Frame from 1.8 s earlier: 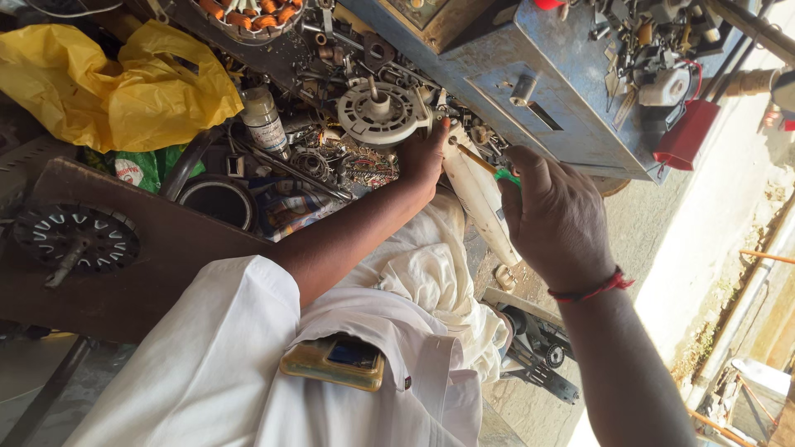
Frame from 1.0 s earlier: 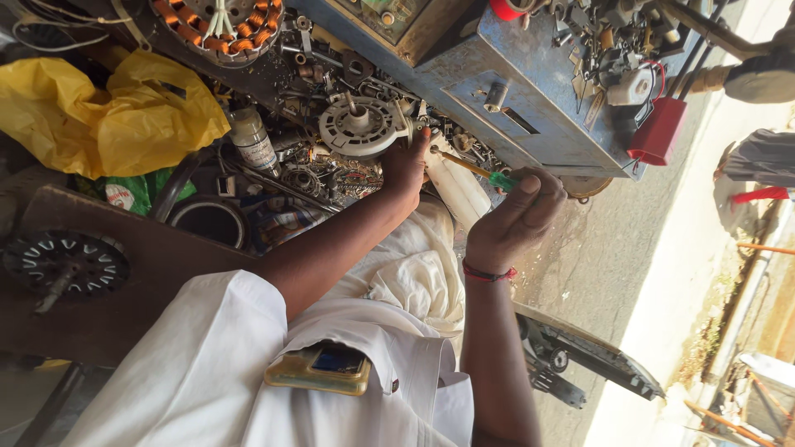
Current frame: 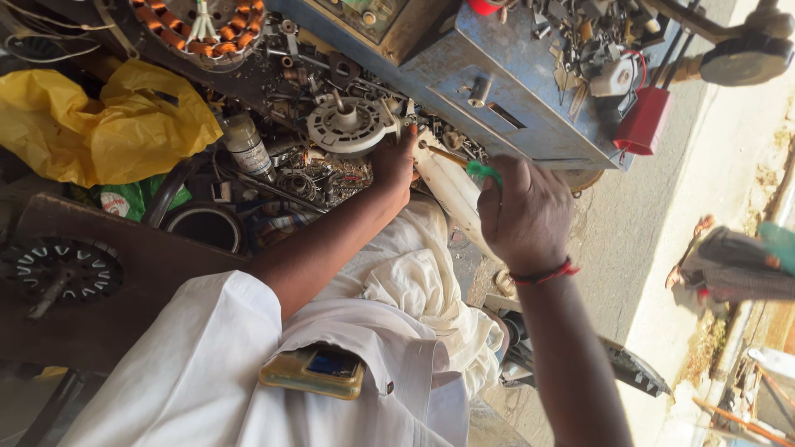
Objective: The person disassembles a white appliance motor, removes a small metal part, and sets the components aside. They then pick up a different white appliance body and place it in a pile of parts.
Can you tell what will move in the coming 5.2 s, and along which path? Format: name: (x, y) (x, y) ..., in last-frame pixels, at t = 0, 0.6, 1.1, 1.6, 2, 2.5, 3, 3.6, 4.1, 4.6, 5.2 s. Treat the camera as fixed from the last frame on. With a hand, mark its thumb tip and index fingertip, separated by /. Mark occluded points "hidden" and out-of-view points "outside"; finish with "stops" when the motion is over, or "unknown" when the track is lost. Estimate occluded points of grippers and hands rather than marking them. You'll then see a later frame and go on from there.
green-handled screwdriver: (468, 165) (458, 176) (468, 164) (466, 163) (466, 164) (457, 179) (468, 171) (470, 169) (458, 178) (463, 186) (464, 179)
left hand: (416, 121)/(411, 130) (417, 118)/(411, 133) (418, 116)/(412, 125) (418, 118)/(415, 128) (418, 118)/(411, 126) (419, 118)/(407, 119) (420, 117)/(406, 118) (421, 111)/(411, 119) (421, 112)/(409, 112) (419, 113)/(409, 113) (418, 112)/(402, 113)
right hand: (491, 178)/(494, 165) (476, 195)/(474, 174) (487, 160)/(504, 154) (471, 180)/(487, 147) (479, 165)/(499, 166) (472, 208)/(469, 191) (486, 174)/(499, 177) (478, 181)/(502, 172) (471, 209)/(463, 192) (479, 222)/(471, 209) (472, 191)/(474, 178)

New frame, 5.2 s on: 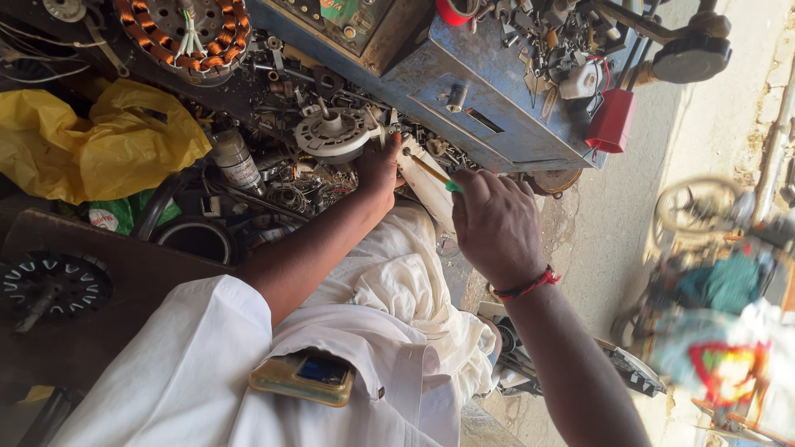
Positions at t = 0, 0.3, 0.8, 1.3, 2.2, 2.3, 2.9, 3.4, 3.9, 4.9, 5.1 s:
right hand: (456, 194)/(457, 181) (451, 210)/(437, 202) (464, 180)/(483, 174) (450, 204)/(438, 191) (457, 198)/(449, 174) (463, 198)/(448, 177) (446, 197)/(452, 179) (463, 190)/(472, 167) (464, 191)/(460, 163) (450, 201)/(442, 180) (464, 210)/(449, 199)

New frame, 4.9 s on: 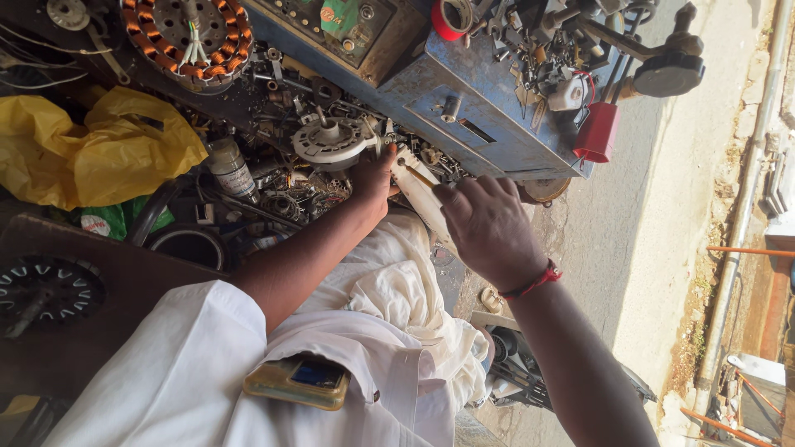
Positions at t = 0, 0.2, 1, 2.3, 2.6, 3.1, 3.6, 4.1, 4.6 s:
white fan stand with round motor housing: (411, 183) (409, 182) (408, 182) (410, 182) (408, 182) (405, 182) (405, 185) (405, 188) (395, 195)
green-handled screwdriver: (435, 186) (442, 191) (438, 185) (443, 188) (441, 186) (438, 187) (440, 203) (486, 207) (476, 223)
left hand: (398, 132)/(385, 129) (398, 127)/(386, 129) (397, 129)/(379, 129) (398, 130)/(381, 129) (397, 130)/(377, 128) (395, 128)/(383, 129) (394, 136)/(384, 136) (390, 142)/(382, 145) (376, 160)/(380, 157)
right hand: (444, 208)/(436, 188) (457, 217)/(443, 206) (455, 204)/(442, 187) (437, 207)/(456, 180) (447, 197)/(454, 178) (448, 209)/(425, 190) (455, 233)/(455, 217) (516, 232)/(525, 221) (508, 248)/(507, 241)

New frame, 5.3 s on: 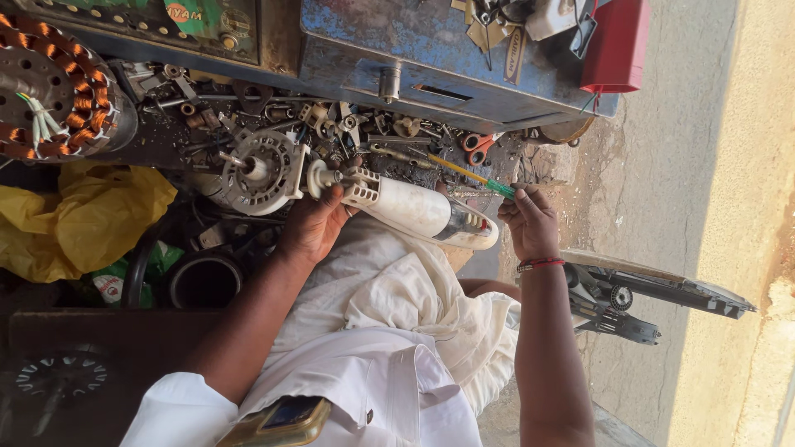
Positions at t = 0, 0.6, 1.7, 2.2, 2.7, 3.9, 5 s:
white fan stand with round motor housing: (385, 201) (376, 217) (374, 233) (376, 233) (378, 233) (381, 229) (388, 210)
green-handled screwdriver: (478, 178) (458, 167) (461, 159) stops
left hand: (334, 188)/(338, 164) (332, 224)/(329, 187) (331, 233)/(332, 182) (338, 232)/(339, 186) (338, 232)/(340, 186) (341, 232)/(343, 187) (351, 193)/(353, 168)
right hand: (522, 193)/(515, 187) (497, 164)/(499, 164) (362, 211)/(351, 203) (362, 211)/(357, 201) (360, 205)/(344, 196) (364, 204)/(355, 198) (383, 206)/(377, 164)

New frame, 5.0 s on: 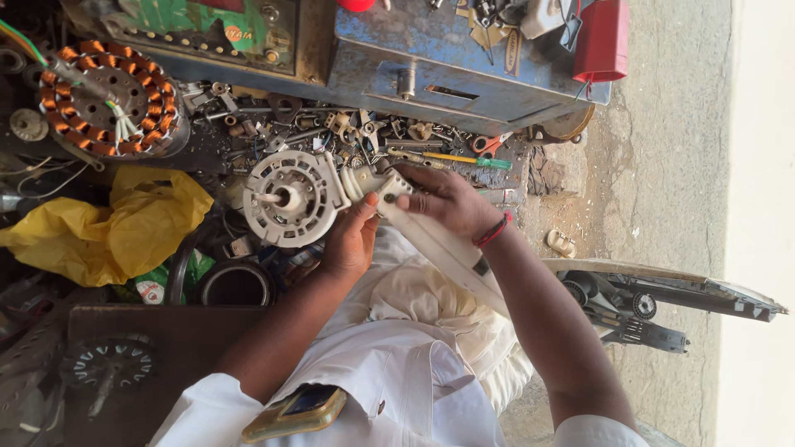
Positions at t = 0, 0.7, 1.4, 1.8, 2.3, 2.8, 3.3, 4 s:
white fan stand with round motor housing: (405, 211) (401, 204) (425, 194) (459, 206) (496, 231) (497, 249) (489, 248) (475, 232)
left hand: (371, 196)/(372, 174) (360, 175)/(366, 157) (347, 163)/(376, 150) (355, 218)/(361, 203) (355, 118)/(365, 102) (428, 39)/(447, 5) (428, 50)/(442, 8) (352, 206)/(358, 197)
right hand: (401, 204)/(394, 169) (383, 221)/(393, 158) (420, 219)/(420, 158) (448, 227)/(449, 167) (496, 259)/(506, 206) (493, 272)/(505, 220) (484, 270)/(494, 216) (470, 262)/(488, 202)

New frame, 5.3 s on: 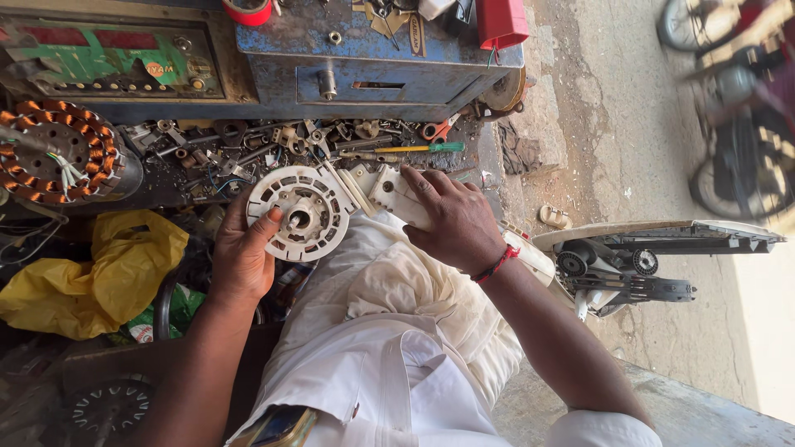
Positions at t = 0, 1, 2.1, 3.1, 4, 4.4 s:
white fan stand with round motor housing: (401, 196) (379, 185) (373, 181) stops
left hand: (275, 214)/(270, 183) (271, 192)/(267, 165) (335, 177)/(339, 173) (342, 177)/(341, 171) (346, 173)/(345, 164) (349, 174)/(342, 164)
right hand: (409, 232)/(404, 167) (393, 212)/(372, 160) (381, 210)/(369, 152) (380, 215)/(366, 153) (359, 182)/(360, 171) (363, 185)/(367, 173)

